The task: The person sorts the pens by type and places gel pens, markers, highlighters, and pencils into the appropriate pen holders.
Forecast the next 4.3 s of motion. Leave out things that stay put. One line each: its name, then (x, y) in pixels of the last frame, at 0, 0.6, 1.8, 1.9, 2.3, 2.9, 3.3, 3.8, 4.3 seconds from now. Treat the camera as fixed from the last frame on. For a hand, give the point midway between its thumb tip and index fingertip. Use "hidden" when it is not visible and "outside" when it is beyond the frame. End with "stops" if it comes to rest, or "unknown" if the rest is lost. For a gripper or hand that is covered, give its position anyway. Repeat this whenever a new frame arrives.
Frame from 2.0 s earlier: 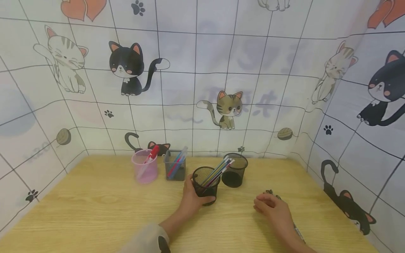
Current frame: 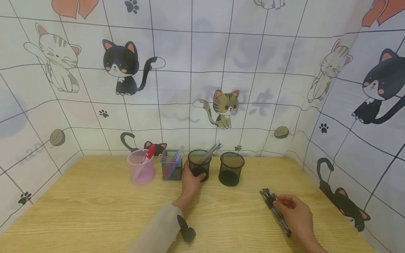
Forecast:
black mesh pen holder: (231, 169) (231, 169) (231, 169) (231, 169) (230, 178) (224, 190) stops
black gel pen: (275, 214) (275, 214) (275, 214) (275, 214) (275, 214) (269, 215) (267, 214) (264, 215) (263, 211)
left hand: (198, 167) (200, 171) (231, 167) (232, 167) (231, 177) (224, 189) stops
right hand: (279, 201) (279, 201) (276, 206) (275, 206) (275, 206) (271, 208) (268, 209) (264, 211) (265, 206)

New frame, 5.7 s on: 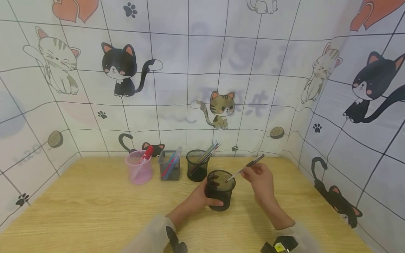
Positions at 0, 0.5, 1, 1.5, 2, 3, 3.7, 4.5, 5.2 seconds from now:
black gel pen: (245, 168) (236, 174) (232, 177) (229, 179) (226, 181) stops
black gel pen: (263, 201) (263, 201) (263, 201) (263, 201) (263, 201) (263, 201) (263, 201) (262, 213) (262, 215)
right hand: (249, 168) (240, 171) (237, 173) (236, 176) (237, 171) (245, 171) (266, 188) (263, 204) (261, 209)

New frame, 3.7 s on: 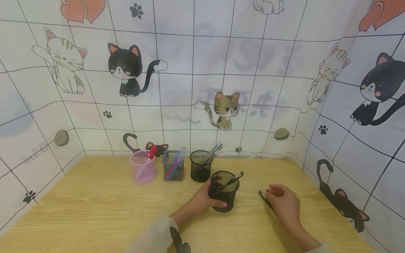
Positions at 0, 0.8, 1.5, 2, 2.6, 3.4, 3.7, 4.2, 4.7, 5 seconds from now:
black gel pen: (270, 204) (266, 214) (266, 217) (266, 211) (261, 198) (260, 174) (253, 174) (237, 179) (231, 184) (231, 184)
right hand: (271, 190) (267, 206) (265, 211) (265, 203) (265, 190) (268, 171) (260, 173) (250, 176) (248, 177) (247, 177)

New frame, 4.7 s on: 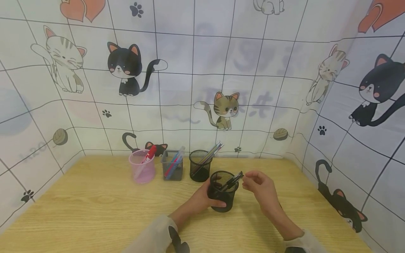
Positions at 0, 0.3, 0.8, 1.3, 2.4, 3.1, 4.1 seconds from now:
black gel pen: (271, 199) (271, 199) (271, 199) (271, 199) (271, 199) (275, 214) (270, 219)
right hand: (247, 177) (246, 177) (252, 178) (269, 182) (277, 196) (272, 199) (264, 208)

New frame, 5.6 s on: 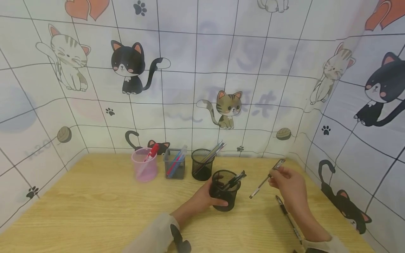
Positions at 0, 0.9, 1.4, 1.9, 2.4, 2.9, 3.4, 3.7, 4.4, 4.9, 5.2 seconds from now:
black gel pen: (266, 179) (248, 174) (235, 182) (232, 184) (232, 184) (232, 184) (232, 184) (232, 184) hidden hidden hidden
right hand: (276, 170) (257, 170) (249, 174) (250, 173) (251, 173) (278, 173) (286, 190) (287, 196) (285, 206) stops

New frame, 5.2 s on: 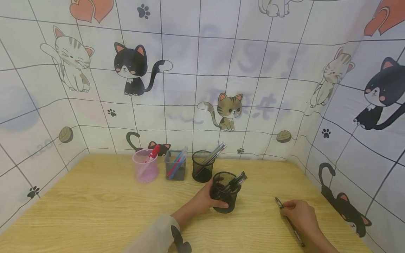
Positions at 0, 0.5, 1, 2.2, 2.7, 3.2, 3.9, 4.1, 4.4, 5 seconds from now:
black gel pen: (289, 222) (287, 221) (287, 223) (283, 214) (282, 207) (278, 201) (266, 175) (258, 175) (250, 178) (234, 183)
right hand: (286, 209) (285, 209) (283, 211) (281, 214) (279, 204) (281, 192) (274, 173) (266, 172) (258, 176) (251, 179)

